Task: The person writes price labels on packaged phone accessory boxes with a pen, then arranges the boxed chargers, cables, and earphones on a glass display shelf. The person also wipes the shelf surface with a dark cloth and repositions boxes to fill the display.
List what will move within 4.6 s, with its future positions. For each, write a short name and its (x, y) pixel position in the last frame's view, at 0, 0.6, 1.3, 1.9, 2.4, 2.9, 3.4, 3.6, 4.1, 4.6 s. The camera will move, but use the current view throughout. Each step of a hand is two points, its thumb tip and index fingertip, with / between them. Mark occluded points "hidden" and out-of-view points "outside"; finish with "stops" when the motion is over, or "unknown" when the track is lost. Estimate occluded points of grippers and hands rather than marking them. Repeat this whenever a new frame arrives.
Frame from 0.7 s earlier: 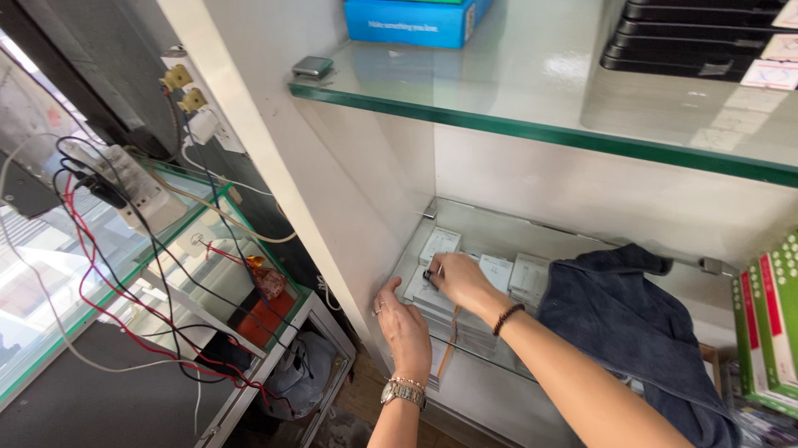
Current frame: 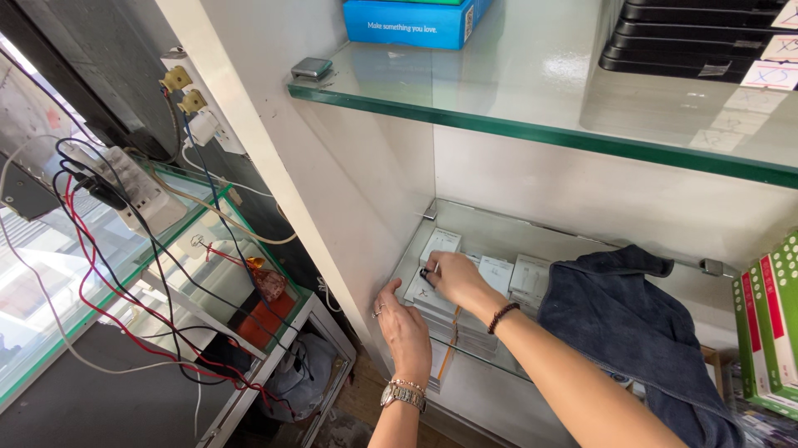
dark cloth: (623, 324) (623, 324) (615, 330) (438, 305) (463, 315) (605, 379) (599, 378) (551, 331) (421, 276) (408, 282)
small black clip-like item: (425, 273) (431, 271) (522, 281) (613, 291) (524, 349) outside hidden hidden hidden hidden
left hand: (406, 308)/(397, 282) (393, 299)/(390, 280) (589, 313)/(546, 278) (407, 270)/(413, 253) (438, 276)/(444, 263) (598, 322)/(609, 306) (588, 335)/(581, 315) (524, 311)/(517, 303) (376, 284)/(389, 277) (367, 296)/(371, 274)
right hand: (429, 277)/(434, 272) (432, 279)/(435, 272) (607, 265)/(613, 264) (615, 292)/(616, 290) (525, 359)/(526, 354) outside (679, 404)/(682, 341) (523, 359)/(536, 294) (419, 316)/(418, 278) (408, 311)/(410, 272)

